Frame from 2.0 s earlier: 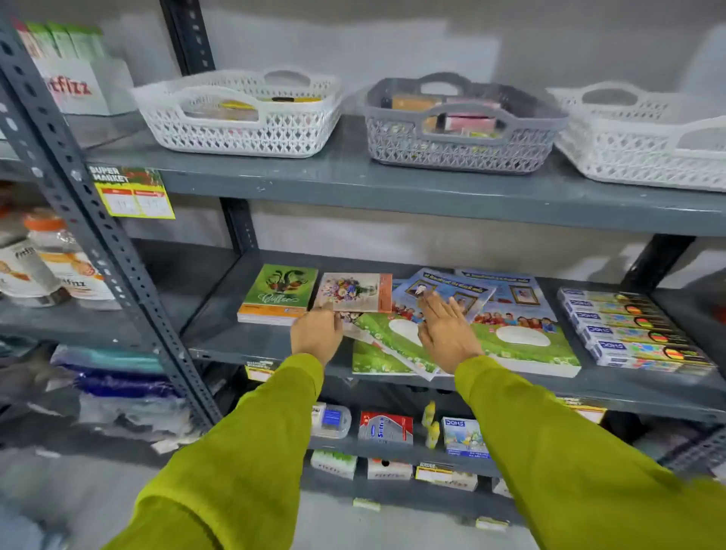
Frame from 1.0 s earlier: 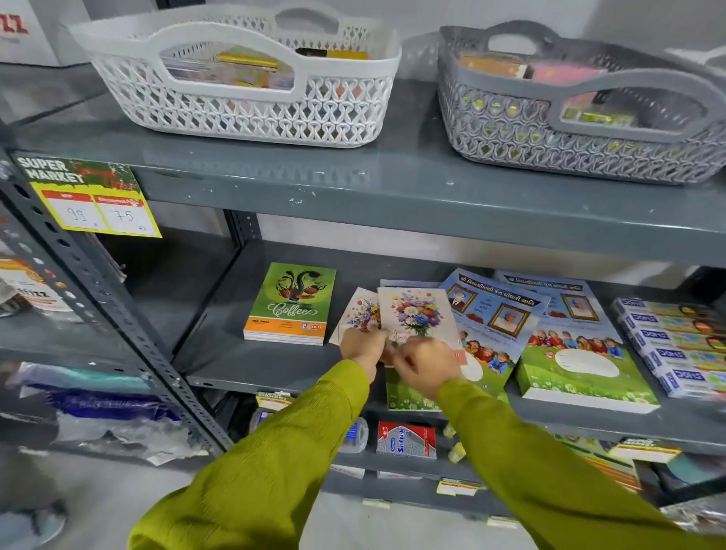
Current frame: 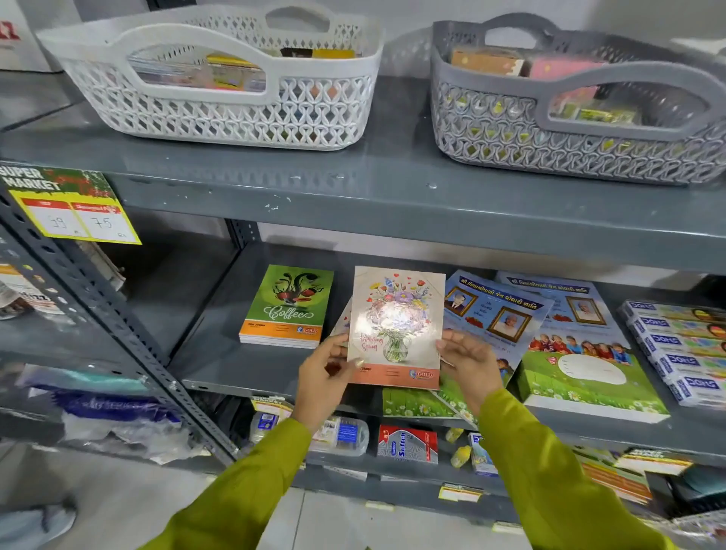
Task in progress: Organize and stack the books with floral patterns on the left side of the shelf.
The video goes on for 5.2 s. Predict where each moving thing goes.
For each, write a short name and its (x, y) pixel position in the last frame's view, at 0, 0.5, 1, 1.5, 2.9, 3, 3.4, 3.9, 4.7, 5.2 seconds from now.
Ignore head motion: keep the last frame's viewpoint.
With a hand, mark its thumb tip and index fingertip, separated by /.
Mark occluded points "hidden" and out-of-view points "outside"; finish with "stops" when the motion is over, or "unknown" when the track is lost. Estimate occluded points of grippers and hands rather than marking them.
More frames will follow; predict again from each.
floral notebook: (396, 327) (313, 310) (292, 306) (281, 305) stops
floral notebook: (344, 321) (344, 321) (344, 321) (344, 321) (344, 321) (344, 321) (344, 321) (344, 321) (394, 342) (412, 349)
blue-green notebook with children on cover: (488, 329) (488, 329) (468, 335) (464, 343) (538, 339) (566, 339) (586, 341) stops
left hand: (359, 363)/(352, 340) (270, 330)/(266, 321) (271, 312)/(256, 290) (412, 332)/(396, 313) (477, 361)/(472, 340) (508, 359)/(500, 345) (539, 356)/(526, 349) (447, 370)/(447, 364) (380, 373)/(376, 360) (363, 364)/(365, 333)
right hand: (436, 349)/(437, 340) (346, 325)/(347, 315) (401, 331)/(401, 321) (490, 390)/(511, 375) (598, 385)/(602, 347) (625, 382)/(625, 349) (638, 378)/(643, 355) (555, 346)/(549, 317) (438, 343)/(434, 340) (453, 389)/(456, 378)

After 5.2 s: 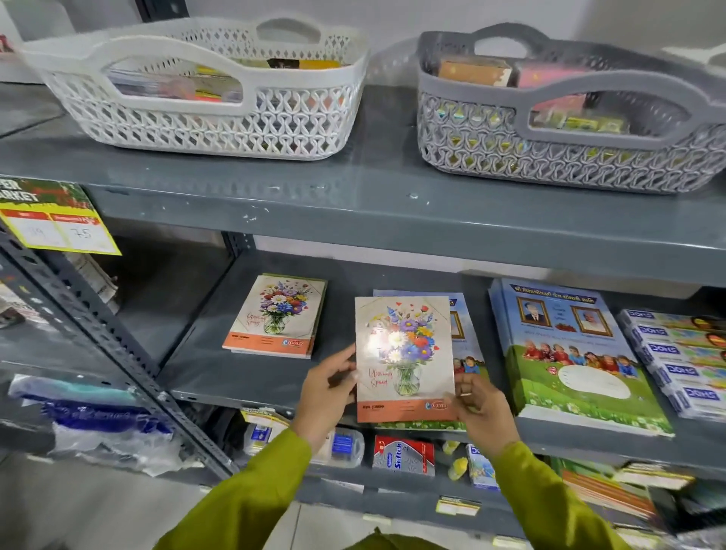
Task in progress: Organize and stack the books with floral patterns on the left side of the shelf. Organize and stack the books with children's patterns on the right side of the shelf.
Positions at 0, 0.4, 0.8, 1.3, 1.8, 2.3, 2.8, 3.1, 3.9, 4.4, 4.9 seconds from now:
floral notebook: (405, 358) (333, 325) (285, 313) (278, 313) stops
blue-green notebook with children on cover: (465, 352) (465, 352) (465, 352) (465, 352) (427, 362) (432, 365) (550, 360) (600, 354) (587, 356) (574, 355) (587, 356)
left hand: (354, 375)/(356, 342) (280, 340)/(283, 324) (243, 318)/(244, 312) (349, 376)/(371, 354) (379, 381)/(387, 372) (373, 399)/(370, 375) (492, 371)/(495, 355) (551, 361)/(538, 348) (544, 340)/(540, 350) (553, 329)/(533, 336) (563, 322)/(558, 339)
right hand: (446, 400)/(449, 389) (373, 361)/(374, 350) (312, 331)/(318, 331) (472, 368)/(480, 359) (477, 382)/(482, 374) (487, 411)/(491, 391) (619, 387)/(613, 367) (662, 373)/(660, 361) (625, 362)/(618, 357) (614, 335)/(603, 345) (615, 325)/(600, 341)

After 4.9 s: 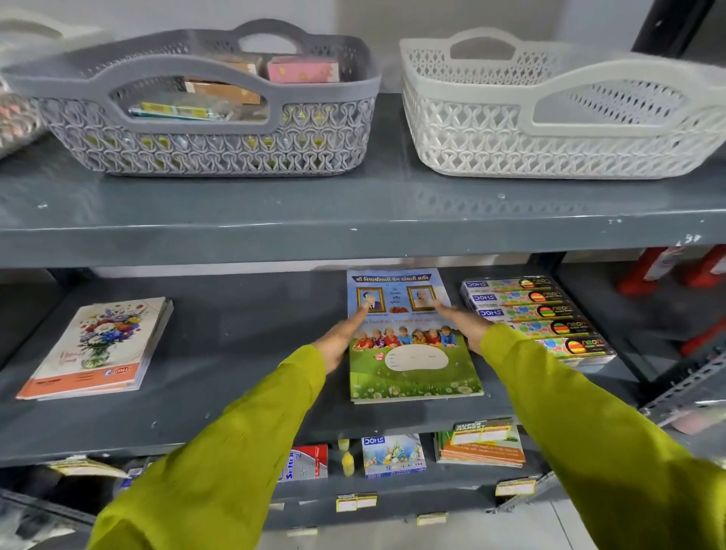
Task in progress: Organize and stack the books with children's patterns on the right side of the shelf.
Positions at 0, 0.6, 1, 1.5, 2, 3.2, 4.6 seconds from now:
left hand: (376, 305)/(385, 321) (374, 401)/(354, 375) (376, 400)/(353, 372) (378, 399)/(352, 373) (375, 402)/(351, 376) (326, 295)/(363, 311) (382, 405)/(356, 392)
right hand: (427, 300)/(432, 316) (454, 399)/(471, 365) (450, 396)/(472, 362) (450, 396)/(474, 371) (454, 397)/(471, 371) (472, 309)/(460, 316) (450, 405)/(466, 380)

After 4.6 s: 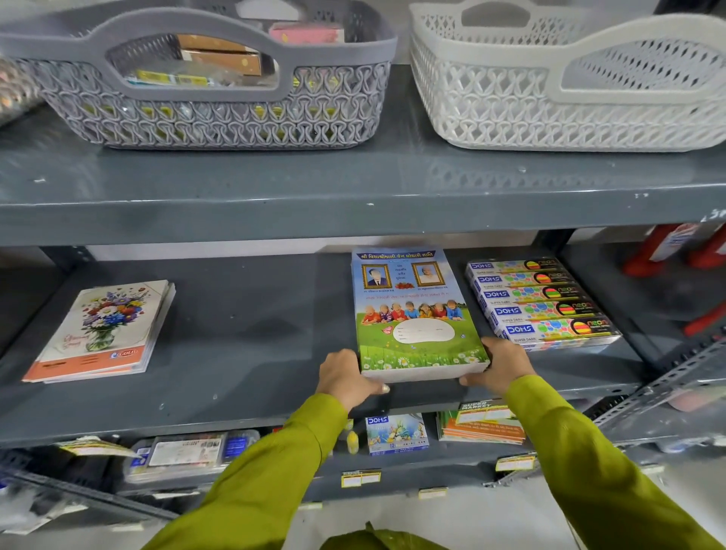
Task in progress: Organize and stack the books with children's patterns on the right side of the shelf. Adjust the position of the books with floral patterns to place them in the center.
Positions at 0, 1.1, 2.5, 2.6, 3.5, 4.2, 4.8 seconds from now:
floral notebook: (100, 329) (97, 327) (133, 342) (138, 341) (126, 339) (129, 339) (133, 336)
left hand: (390, 386)/(363, 373) (34, 364)/(34, 366) (86, 290)/(124, 315) (96, 284)/(133, 310) (100, 408)/(90, 379) (107, 402)/(102, 377) (103, 402)/(99, 379)
right hand: (457, 385)/(473, 361) (343, 309)/(356, 298) (177, 312)/(170, 316) (168, 303)/(161, 312) (148, 393)/(182, 364) stops

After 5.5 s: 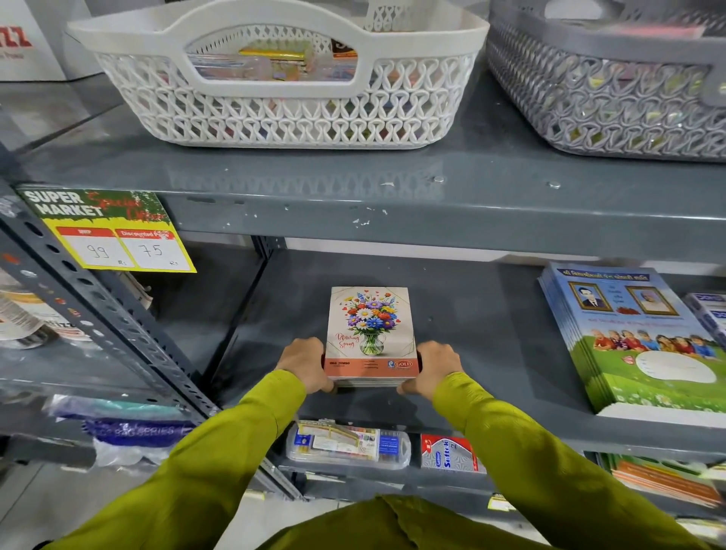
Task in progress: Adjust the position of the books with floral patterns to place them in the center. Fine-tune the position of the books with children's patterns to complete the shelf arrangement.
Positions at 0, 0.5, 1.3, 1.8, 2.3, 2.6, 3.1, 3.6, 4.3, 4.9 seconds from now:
floral notebook: (371, 330) (370, 329) (372, 329) (370, 330) (423, 326) (434, 329) stops
blue-green notebook with children on cover: (645, 338) (645, 338) (645, 338) (645, 338) (645, 338) (645, 338) (645, 338) (647, 341) (621, 343) (570, 338)
left hand: (339, 388)/(324, 364) (340, 386)/(326, 368) (325, 282)/(360, 307) (323, 301)/(360, 321) (392, 293)/(405, 313) (397, 294)/(414, 316) (554, 308)/(526, 299) (619, 337)/(602, 338) (611, 336)/(593, 340) (548, 329)/(544, 336)
right hand: (391, 386)/(408, 365) (393, 387)/(411, 364) (419, 279)/(382, 307) (435, 303)/(398, 315) (498, 303)/(452, 317) (515, 307)/(472, 321) outside outside/(712, 337) outside/(679, 356) (710, 326)/(625, 337)

